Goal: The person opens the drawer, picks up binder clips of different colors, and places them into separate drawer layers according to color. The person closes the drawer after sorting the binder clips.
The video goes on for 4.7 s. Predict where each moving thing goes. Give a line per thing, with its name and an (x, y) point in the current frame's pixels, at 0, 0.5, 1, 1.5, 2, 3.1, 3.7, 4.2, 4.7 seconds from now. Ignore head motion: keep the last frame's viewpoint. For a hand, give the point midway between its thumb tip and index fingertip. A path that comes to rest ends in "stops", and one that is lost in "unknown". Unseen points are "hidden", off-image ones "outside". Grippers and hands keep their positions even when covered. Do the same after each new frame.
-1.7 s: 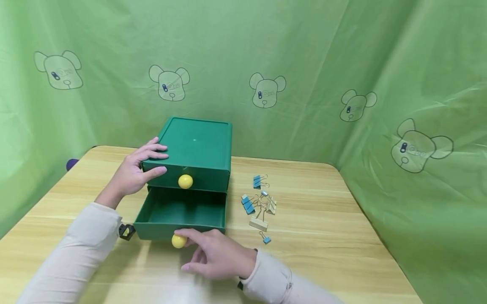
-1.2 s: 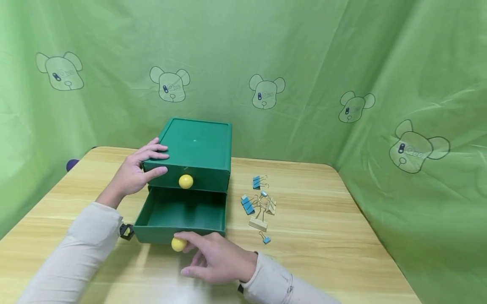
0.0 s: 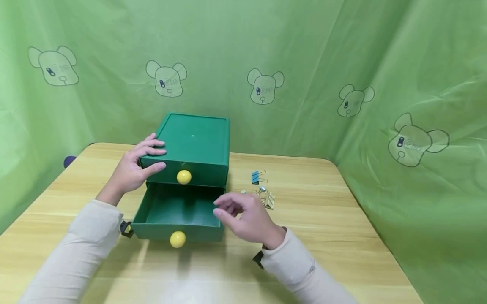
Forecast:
right hand: (227, 209) (240, 187) (247, 183) (253, 195) (255, 198) (253, 204) (252, 204) (250, 199) (249, 198)

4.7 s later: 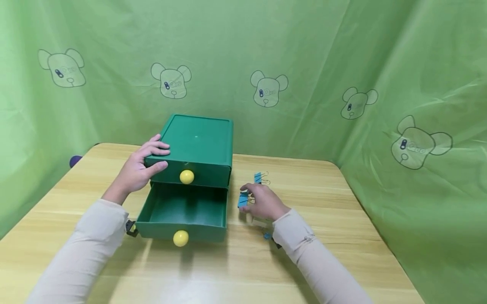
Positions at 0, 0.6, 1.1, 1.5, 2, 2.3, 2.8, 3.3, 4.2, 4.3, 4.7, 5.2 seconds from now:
large blue binder clip: (244, 200) (246, 201) (244, 198) (244, 196) (245, 196) (244, 196) (241, 195) (235, 195) (223, 197) (221, 196) (214, 197) (208, 198)
right hand: (252, 198) (254, 199) (253, 195) (253, 193) (254, 194) (252, 195) (249, 194) (244, 193) (232, 196) (230, 195) (224, 196) (217, 197)

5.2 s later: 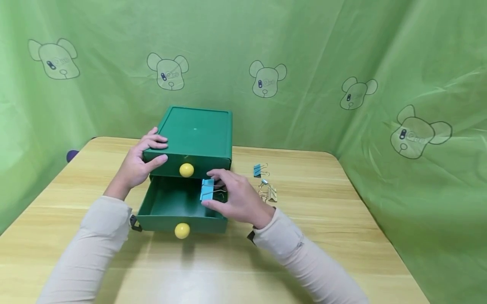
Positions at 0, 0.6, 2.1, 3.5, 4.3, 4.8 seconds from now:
large blue binder clip: (208, 190) (208, 192) (201, 211) stops
large blue binder clip: (258, 170) (258, 170) (258, 170) (258, 171) (259, 181) (259, 174)
right hand: (218, 189) (218, 190) (255, 170) (270, 171) (271, 181) (270, 173)

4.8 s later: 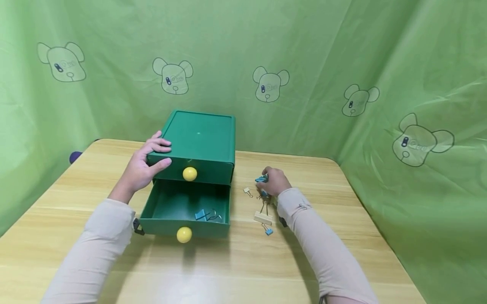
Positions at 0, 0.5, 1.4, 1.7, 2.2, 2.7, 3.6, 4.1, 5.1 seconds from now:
large blue binder clip: (261, 179) (261, 176) (261, 174) (262, 173) (262, 174) (260, 175) (254, 176) (252, 176) (242, 181)
right hand: (271, 178) (271, 175) (271, 174) (272, 173) (272, 174) (271, 175) (267, 179) (264, 180) (254, 186)

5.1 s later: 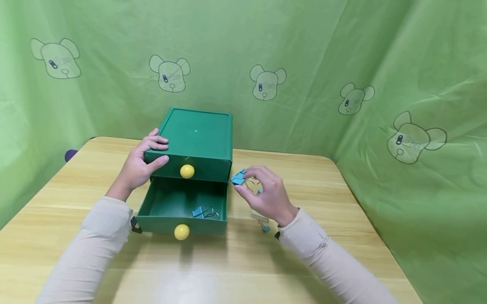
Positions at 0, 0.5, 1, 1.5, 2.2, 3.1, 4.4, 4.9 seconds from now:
large blue binder clip: (240, 178) (231, 182) (226, 185) (221, 187) (213, 186) (205, 204) stops
right hand: (252, 183) (244, 186) (238, 188) (234, 191) (227, 190) (226, 191) (264, 168) (266, 182)

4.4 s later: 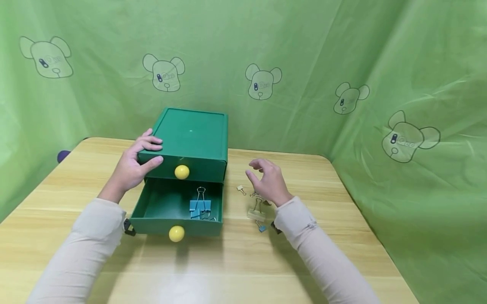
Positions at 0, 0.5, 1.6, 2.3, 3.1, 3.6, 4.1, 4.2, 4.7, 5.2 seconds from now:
small blue binder clip: hidden hidden (258, 192) (258, 191) (258, 190) (255, 190) (251, 190) (251, 191) (248, 190) (242, 189)
right hand: (260, 168) (262, 182) (267, 192) (268, 193) (267, 191) (264, 191) (262, 191) (261, 191) (259, 190) (255, 189)

